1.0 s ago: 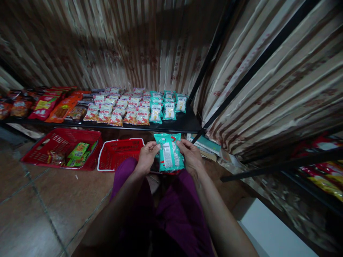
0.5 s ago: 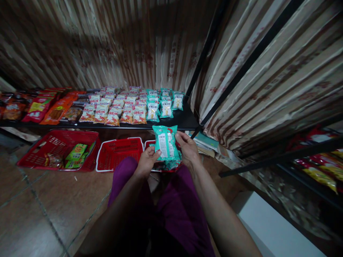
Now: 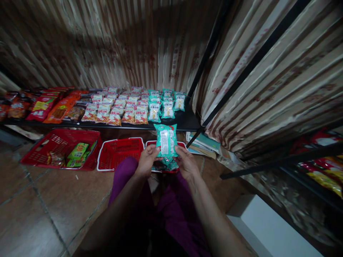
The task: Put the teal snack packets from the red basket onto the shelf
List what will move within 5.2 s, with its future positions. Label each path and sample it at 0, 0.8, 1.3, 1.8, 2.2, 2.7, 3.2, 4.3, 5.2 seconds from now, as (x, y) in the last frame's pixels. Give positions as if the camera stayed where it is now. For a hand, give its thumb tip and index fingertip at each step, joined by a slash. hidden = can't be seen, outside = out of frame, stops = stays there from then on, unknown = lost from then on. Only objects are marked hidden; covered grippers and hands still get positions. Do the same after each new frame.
teal snack packet: (166, 141) (166, 143) (164, 144) (168, 146) (166, 152) (168, 148) (167, 148) (174, 150) (173, 152)
left hand: (161, 148)/(159, 148) (163, 151)/(162, 149) (169, 159)/(172, 150) (155, 141)/(154, 138) (161, 137)/(160, 140) (164, 127)/(162, 134) (168, 143)/(164, 142) (171, 155)/(165, 147) (166, 158)/(164, 150)
right hand: (174, 147)/(175, 147) (173, 154)/(171, 141) (182, 148)/(166, 146) (176, 150)/(171, 145) (173, 158)/(171, 153) (175, 154)/(173, 149) (174, 154)/(173, 150) (181, 137)/(183, 139) (176, 132)/(176, 135)

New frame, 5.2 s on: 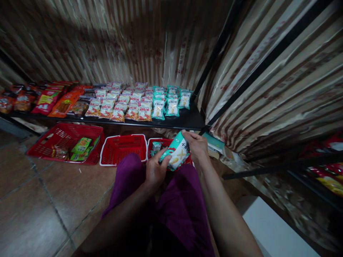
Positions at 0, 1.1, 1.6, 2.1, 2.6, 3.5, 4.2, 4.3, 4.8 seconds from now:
teal snack packet: (177, 151) (166, 144) (166, 146) (169, 145) (170, 145) (173, 144) (178, 115) (178, 113) (178, 111)
left hand: (170, 156)/(168, 148) (163, 147)/(162, 148) (162, 145)/(160, 150) (166, 146)/(161, 147) (168, 143)/(162, 144) (172, 142)/(166, 142) (176, 117)/(172, 113) (176, 114)/(172, 109) (175, 113)/(170, 108)
right hand: (181, 130)/(181, 133) (175, 147)/(175, 146) (170, 152)/(174, 156) (175, 154)/(178, 154) (176, 157)/(177, 155) (180, 153)/(180, 153) (183, 122)/(184, 123) (183, 120)/(183, 120) (182, 117)/(181, 119)

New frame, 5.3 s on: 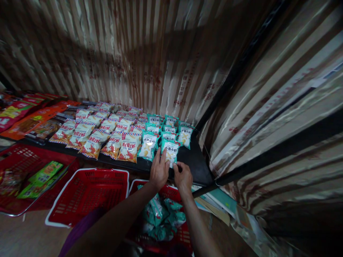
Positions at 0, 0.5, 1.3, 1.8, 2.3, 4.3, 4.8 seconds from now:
right hand: (175, 163)/(174, 163) (176, 154)/(181, 149) (173, 150)/(173, 147) (170, 151)/(174, 146) (171, 150)/(173, 146) (144, 222)/(143, 222) (154, 228)/(154, 217)

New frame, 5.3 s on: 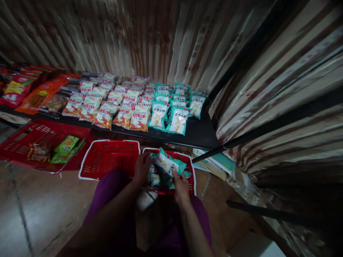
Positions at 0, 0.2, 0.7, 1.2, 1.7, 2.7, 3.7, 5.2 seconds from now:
teal snack packet: (171, 166) (174, 164) (168, 197) (169, 209) (159, 190) (147, 208) (161, 216) (156, 234)
left hand: (153, 157)/(154, 154) (159, 160)/(158, 155) (145, 197)/(151, 180) (145, 242)/(144, 213) (134, 219)/(133, 202) (134, 215)/(139, 204) (144, 229)/(147, 201) (139, 204)/(136, 210)

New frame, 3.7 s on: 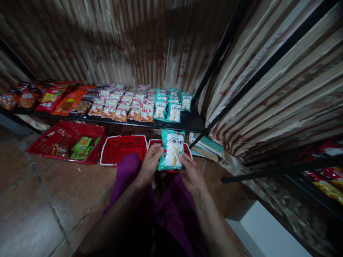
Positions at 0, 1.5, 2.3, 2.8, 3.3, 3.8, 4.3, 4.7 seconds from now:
teal snack packet: (171, 150) (170, 158) (167, 151) (181, 145) (178, 146) (172, 147) (171, 150) (168, 151)
left hand: (165, 148)/(163, 147) (160, 142)/(158, 149) (162, 131)/(159, 134) (162, 129)/(161, 130) (169, 133)/(167, 137) (166, 137)/(164, 136) (164, 133)/(163, 137) (164, 132)/(160, 140)
right hand: (177, 154)/(175, 150) (183, 138)/(179, 140) (177, 159)/(175, 156) (188, 160)/(185, 163) (188, 168)/(183, 158) (190, 158)/(188, 158) (184, 162)/(186, 161) unknown

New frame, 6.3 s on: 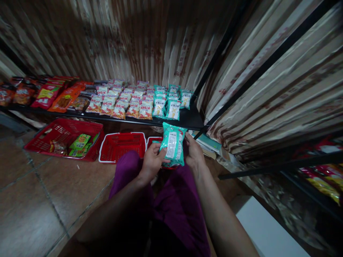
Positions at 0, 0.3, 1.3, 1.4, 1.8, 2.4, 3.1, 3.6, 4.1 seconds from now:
teal snack packet: (173, 144) (164, 136) (170, 145) (171, 145) (165, 143) (163, 142) (169, 143) (173, 142) (171, 140)
left hand: (171, 147)/(165, 148) (163, 141)/(158, 142) (167, 151)/(163, 145) (167, 151)/(163, 145) (165, 148)/(159, 140) (165, 151)/(160, 140) (167, 155)/(169, 145) (166, 152)/(164, 149) (165, 154)/(164, 148)

